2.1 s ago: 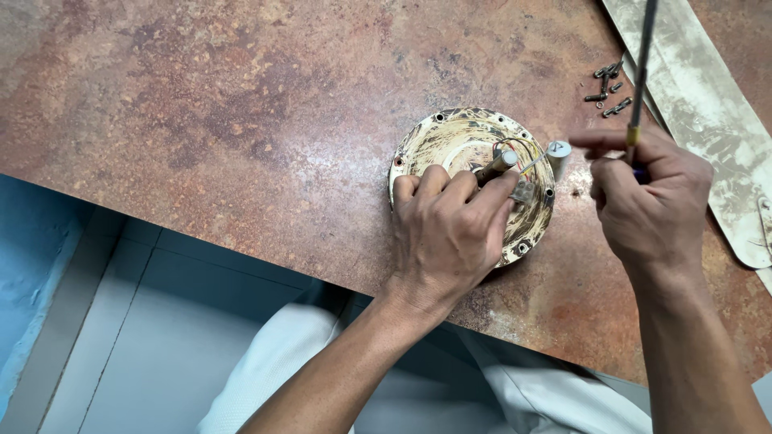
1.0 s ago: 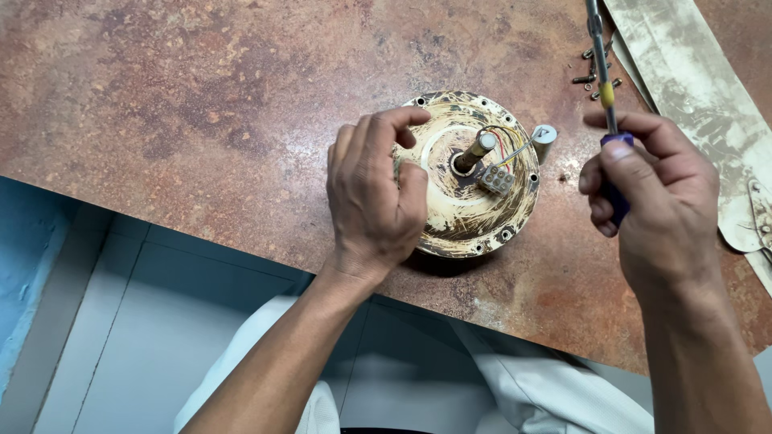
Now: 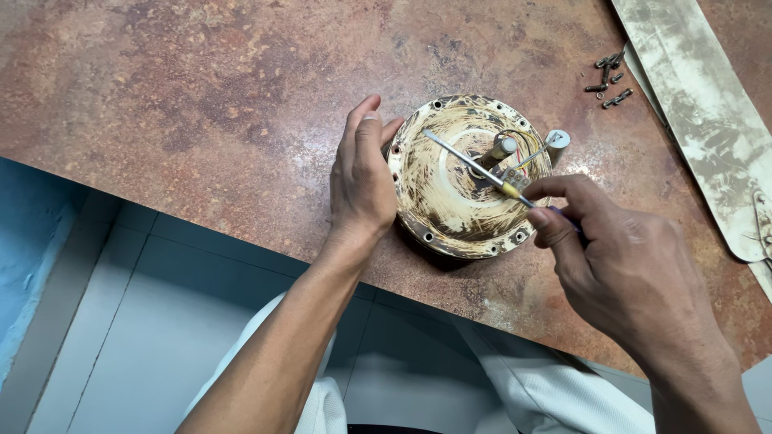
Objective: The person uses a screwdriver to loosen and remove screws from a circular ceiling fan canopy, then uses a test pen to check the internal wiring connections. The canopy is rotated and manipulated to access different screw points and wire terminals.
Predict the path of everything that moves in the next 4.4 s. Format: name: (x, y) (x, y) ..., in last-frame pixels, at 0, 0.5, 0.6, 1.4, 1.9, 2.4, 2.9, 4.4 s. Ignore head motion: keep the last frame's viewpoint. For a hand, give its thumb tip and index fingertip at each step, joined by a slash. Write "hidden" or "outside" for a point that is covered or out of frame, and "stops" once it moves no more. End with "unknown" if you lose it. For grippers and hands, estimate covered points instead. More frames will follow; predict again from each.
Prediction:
round cream ceiling fan motor housing: (469, 176) (468, 178) (467, 178) (470, 174) (474, 175) (469, 157) (468, 160) (465, 162)
purple-handled screwdriver: (513, 192) (506, 189) (486, 186) (457, 226) (463, 230) (479, 211) (470, 225) (512, 249)
left hand: (367, 121)/(370, 103) (339, 105)/(358, 104) (339, 105)/(359, 102) (368, 129)/(362, 113) (384, 131)/(396, 126) (375, 121)/(382, 151) (364, 133)/(376, 157) (353, 110)/(348, 90)
right hand: (530, 212)/(539, 196) (526, 208)/(526, 195) (503, 212)/(502, 196) (474, 261)/(471, 228) (483, 274)/(476, 228) (503, 234)/(492, 213) (495, 271)/(481, 223) (526, 273)/(541, 253)

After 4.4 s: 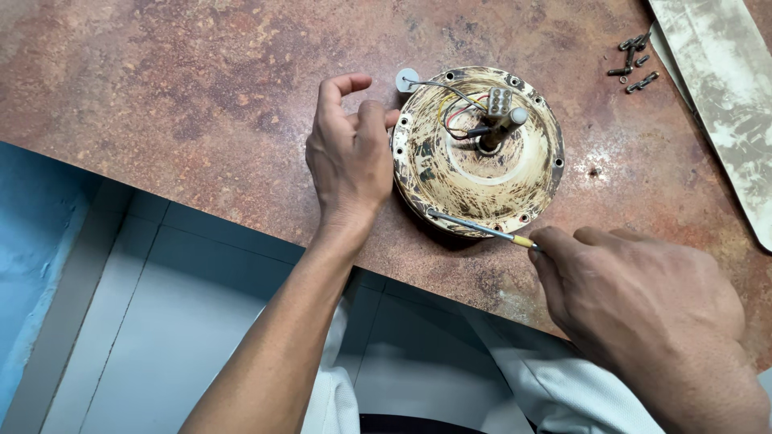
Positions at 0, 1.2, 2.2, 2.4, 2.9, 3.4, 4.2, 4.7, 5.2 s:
purple-handled screwdriver: (526, 242) (532, 228) (512, 227) (503, 227) (559, 173) (570, 190) (576, 215) (567, 216) (580, 212)
left hand: (364, 100)/(359, 80) (373, 99)/(357, 74) (382, 120)/(366, 89) (384, 115)/(357, 89) (383, 97)/(366, 92) (392, 93)/(358, 74) (401, 127)/(395, 103) (397, 119)/(394, 104) (395, 115)/(390, 103)
right hand: (540, 267)/(556, 247) (525, 226)/(570, 240) (508, 235)/(562, 235) (509, 239)/(535, 236) (573, 208)/(582, 176) (595, 200)/(589, 183) (564, 224)/(597, 212) (552, 223)/(589, 215) (566, 216)/(603, 209)

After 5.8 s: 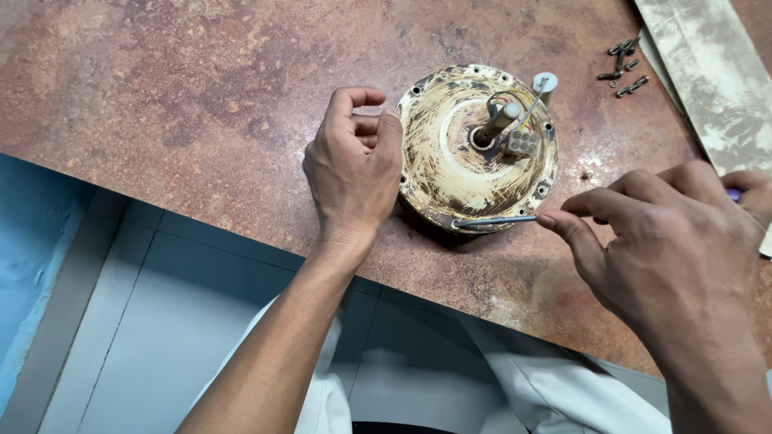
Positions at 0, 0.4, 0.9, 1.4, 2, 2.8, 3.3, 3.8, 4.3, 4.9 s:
purple-handled screwdriver: (567, 216) (571, 210) (580, 197) (580, 196) (661, 141) (628, 125) (622, 129) (615, 134) (613, 139) (625, 119)
left hand: (388, 113)/(379, 98) (426, 111)/(384, 75) (411, 114)/(381, 86) (376, 111)/(372, 91) (423, 117)/(405, 92) (429, 132)/(413, 100) (416, 124)/(387, 88) (421, 111)/(385, 86) (422, 105)/(383, 90) (404, 109)/(375, 97)
right hand: (550, 219)/(589, 211) (554, 213)/(594, 202) (564, 213)/(599, 181) (560, 207)/(596, 173) (674, 168)/(702, 161) (647, 140)/(678, 127) (638, 138)/(671, 137) (636, 151)/(650, 154) (634, 158)/(638, 161) (641, 143)/(652, 139)

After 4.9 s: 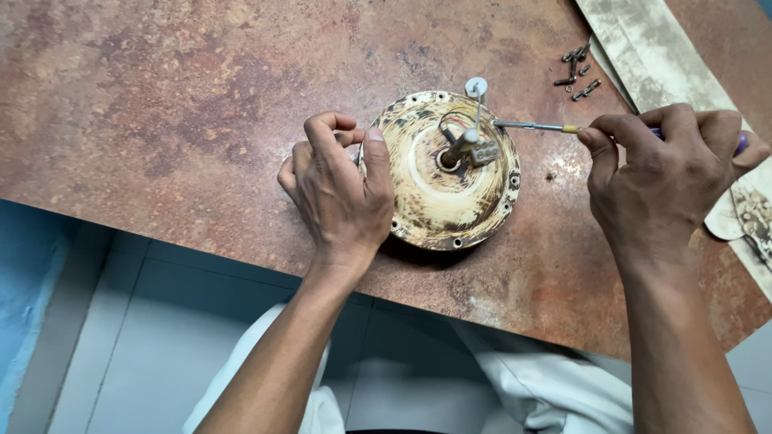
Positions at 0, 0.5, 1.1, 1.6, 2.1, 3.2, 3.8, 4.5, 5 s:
purple-handled screwdriver: (585, 130) (593, 124) (594, 125) (612, 128) (612, 128) (462, 210) (402, 209) (412, 208) (396, 198)
left hand: (376, 134)/(349, 123) (394, 144)/(355, 114) (424, 158)/(372, 125) (423, 152)/(363, 114) (414, 156)/(354, 121) (419, 175)/(458, 206) (373, 152)/(398, 205) (371, 149)/(402, 202) (363, 144)/(393, 200)
right hand: (602, 152)/(611, 148) (640, 137)/(651, 128) (653, 140)/(697, 105) (691, 119)/(670, 104) (693, 113)/(680, 117) (556, 189)/(546, 186) (585, 203)/(576, 213) outside outside/(728, 165)

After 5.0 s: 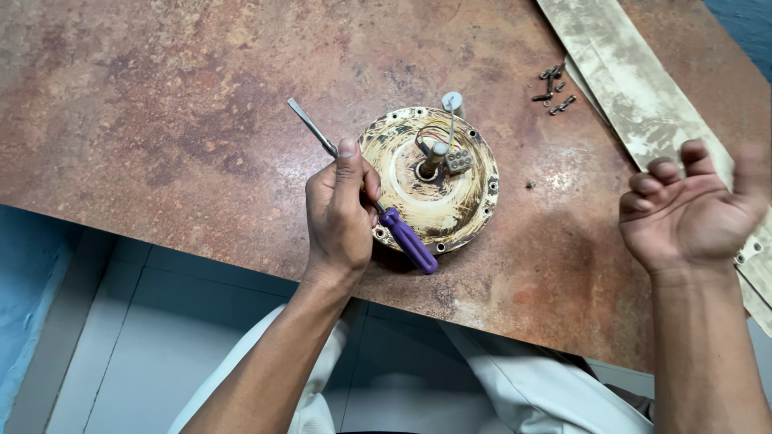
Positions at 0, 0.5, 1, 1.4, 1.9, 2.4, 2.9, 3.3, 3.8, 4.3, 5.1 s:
round cream ceiling fan motor housing: (425, 181) (425, 181) (425, 181) (425, 181) (425, 181) (425, 181) (425, 181) (413, 181) (404, 178) (399, 179) (393, 177)
purple-handled screwdriver: (367, 193) (361, 194) (367, 196) (364, 195) (280, 170) (310, 175) (318, 156) stops
yellow test pen: hidden (730, 228) (735, 224) (739, 221) (593, 162) (527, 159) (502, 163) (475, 138) (467, 140) (459, 155) (448, 158)
left hand: (342, 146)/(372, 200) (337, 144)/(368, 200) (341, 148)/(371, 202) (338, 148)/(370, 200) (263, 145)/(276, 176) (312, 165)/(277, 148) (387, 147)/(366, 123) (419, 152)/(406, 106) (428, 159)/(425, 117) (413, 178)/(400, 138) (398, 173)/(400, 141)
right hand: (757, 161)/(690, 168) (581, 175)/(572, 182) (685, 208)/(688, 198) (711, 226)/(711, 217) (617, 166)/(598, 159) (541, 168)/(530, 164) (460, 174)/(484, 157) (458, 150)/(456, 127) (466, 149)/(454, 134) (452, 169)/(446, 150) (440, 159)/(442, 142)

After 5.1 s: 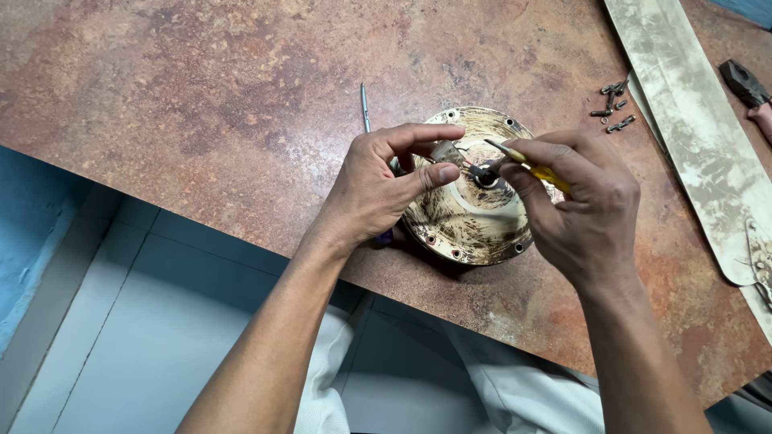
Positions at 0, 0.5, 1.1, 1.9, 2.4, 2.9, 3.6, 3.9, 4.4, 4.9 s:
yellow test pen: (543, 172) (559, 187) (529, 196) (543, 182) (548, 183) (542, 179) (533, 178) (530, 177) (541, 179) (548, 170)
left hand: (457, 176)/(459, 140) (458, 173)/(467, 135) (458, 171)/(473, 140) (469, 178)/(477, 153) stops
right hand: (505, 166)/(510, 149) (539, 182)/(551, 164) (513, 199)/(519, 171) (503, 170)/(544, 171) (524, 168)/(557, 166) (520, 184)/(561, 180) (514, 177)/(555, 183) (512, 176)/(544, 180) (507, 182)/(564, 153) (527, 177)/(575, 154)

